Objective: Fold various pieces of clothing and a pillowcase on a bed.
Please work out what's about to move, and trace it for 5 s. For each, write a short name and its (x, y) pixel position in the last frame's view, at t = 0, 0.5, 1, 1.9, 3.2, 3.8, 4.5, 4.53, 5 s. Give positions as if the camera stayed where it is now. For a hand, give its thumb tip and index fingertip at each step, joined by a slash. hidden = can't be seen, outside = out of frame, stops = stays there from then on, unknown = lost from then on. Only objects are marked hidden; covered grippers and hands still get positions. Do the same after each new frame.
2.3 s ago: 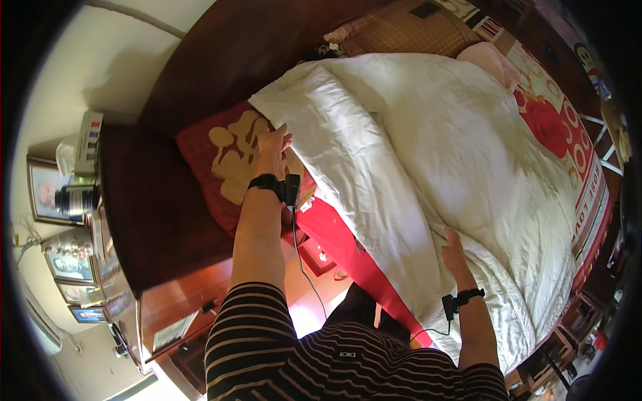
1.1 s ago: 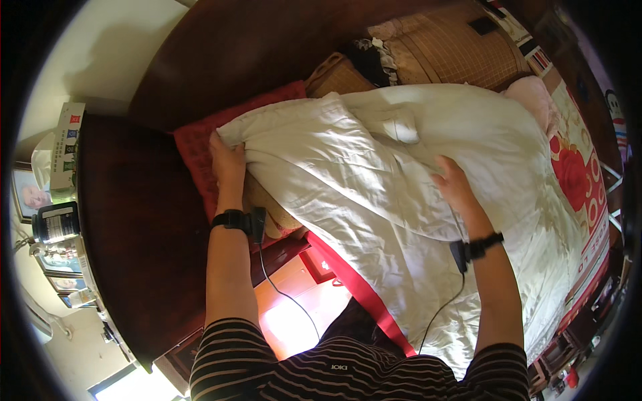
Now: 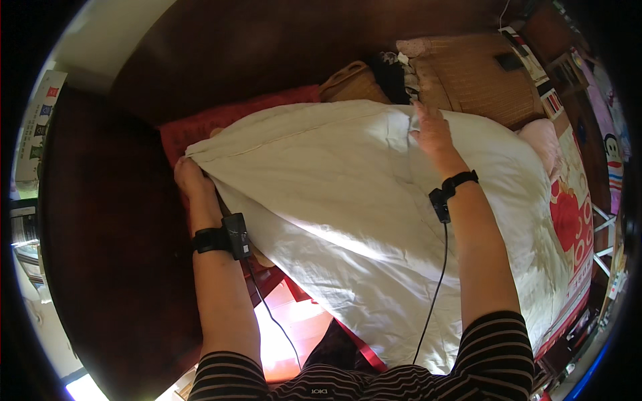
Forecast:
white quilt: (386, 216) (388, 209) (396, 232) (390, 199) (384, 192) (384, 206) (383, 228) (383, 227) (395, 207)
left hand: (187, 156)/(192, 149) (198, 154)/(201, 149) (193, 155)/(201, 148) (191, 153)/(190, 148) (199, 149)/(200, 148) (204, 151)/(205, 148) (337, 107)/(337, 90) (337, 106)/(335, 90) (325, 66)/(319, 65)
right hand: (414, 128)/(417, 100) (451, 129)/(450, 117) (427, 181)/(438, 148) (395, 75)/(392, 52) (468, 131)/(473, 99) (452, 197)/(454, 182) (417, 181)/(434, 165) (417, 182)/(431, 167) (525, 146)/(529, 130)

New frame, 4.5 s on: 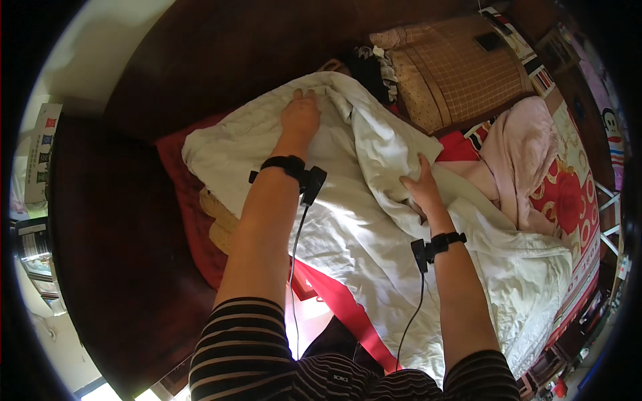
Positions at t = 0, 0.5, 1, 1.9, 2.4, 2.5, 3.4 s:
white quilt: (381, 221) (393, 197) (402, 212) (413, 242) (411, 257) (397, 257) (387, 239)
left hand: (318, 106)/(314, 91) (303, 69)/(297, 69) (344, 141)/(323, 125) (312, 98)/(317, 106) (206, 115)/(212, 120) (206, 124)/(213, 125) (241, 129)/(234, 121)
right hand: (405, 173)/(420, 156) (506, 124)/(509, 106) (377, 205)/(373, 177) (503, 236)/(511, 223) (398, 340)/(399, 329) (390, 330)/(391, 317) (424, 334)/(434, 321)

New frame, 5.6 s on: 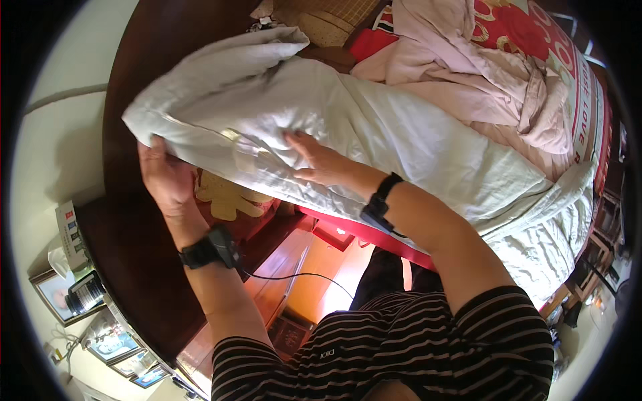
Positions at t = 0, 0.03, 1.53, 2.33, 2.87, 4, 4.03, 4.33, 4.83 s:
white quilt: (381, 140) (379, 141) (464, 194) (530, 234) (524, 241) (545, 269) (545, 269) (557, 285) (561, 286)
left hand: (149, 133)/(158, 111) (137, 132)/(149, 109) (347, 225)/(351, 212) (528, 220)/(529, 206) (508, 275)/(511, 264) (540, 309)/(543, 299) (539, 309)/(543, 300) (547, 304)/(545, 295) (545, 327)/(548, 310)
right hand: (301, 172)/(291, 131) (288, 174)/(277, 132) (506, 227)/(506, 208) (498, 323)/(501, 318) (520, 301)/(524, 293) (529, 308)/(531, 304) (529, 309)/(531, 304) (539, 319)/(545, 311) (560, 292)/(567, 284)

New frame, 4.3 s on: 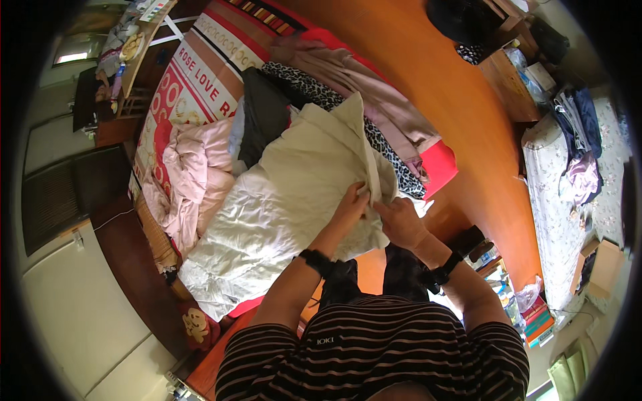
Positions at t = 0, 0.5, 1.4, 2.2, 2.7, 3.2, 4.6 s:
white quilt: (296, 200) (256, 224) (311, 198) (338, 180) (356, 161) (306, 170) (325, 192)
left hand: (372, 192)/(368, 183) (306, 268)/(304, 241) (407, 208)/(393, 163) (456, 161)/(442, 144) (316, 146)/(307, 114) (409, 134)/(412, 100) (431, 167)/(423, 154)
right hand: (388, 218)/(377, 203) (347, 165)/(345, 142) (406, 48)/(399, 40) (458, 186)/(458, 182) (390, 120)/(382, 110) (376, 116)/(370, 111) (457, 161)/(454, 162)

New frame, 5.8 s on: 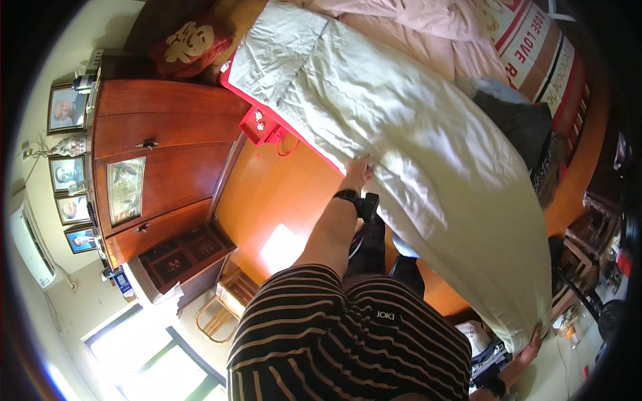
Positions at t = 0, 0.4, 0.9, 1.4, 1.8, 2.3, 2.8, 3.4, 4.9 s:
white quilt: (416, 145) (403, 129) (369, 119) (419, 157) (413, 153) (439, 143) (428, 142) (393, 123) (328, 81)
left hand: (370, 151)/(369, 158) (359, 140)/(359, 146) (305, 119)/(304, 122) (269, 108)/(263, 112) (342, 113)/(339, 104) (446, 211)/(450, 195) (414, 160)/(412, 129) (391, 167)/(381, 148) (288, 124)/(281, 115)
right hand: (540, 325)/(539, 317) (543, 325)/(540, 318) (541, 322)/(538, 320) (541, 323)/(540, 324) (533, 311)/(531, 311) (433, 242)/(443, 217) (504, 209)/(517, 194) (477, 198)/(479, 198) (406, 126)/(435, 108)

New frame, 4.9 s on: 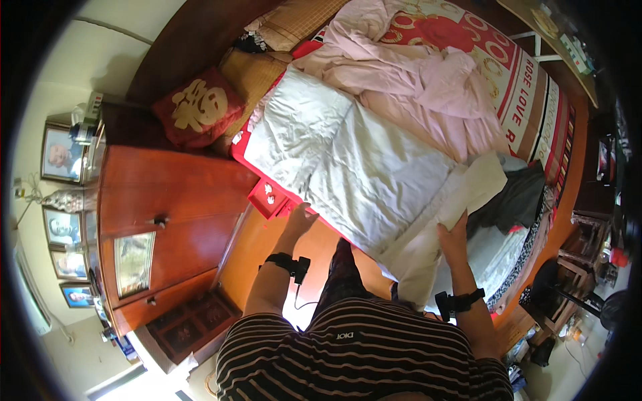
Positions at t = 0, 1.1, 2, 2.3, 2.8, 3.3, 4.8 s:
white quilt: (366, 175) (339, 149) (379, 182) (382, 183) (375, 183) (366, 177) (459, 303)
left hand: (317, 211)/(308, 199) (272, 131)/(270, 124) (369, 263)/(380, 245) (316, 208)/(318, 219) (322, 201)/(321, 214) (306, 214)/(303, 220) (425, 276)/(427, 263)
right hand: (440, 221)/(462, 201) (401, 221)/(407, 209) (420, 207)/(433, 204) (437, 160)/(452, 147) (385, 115)/(393, 108) (402, 110)/(408, 97) (490, 338)/(492, 323)

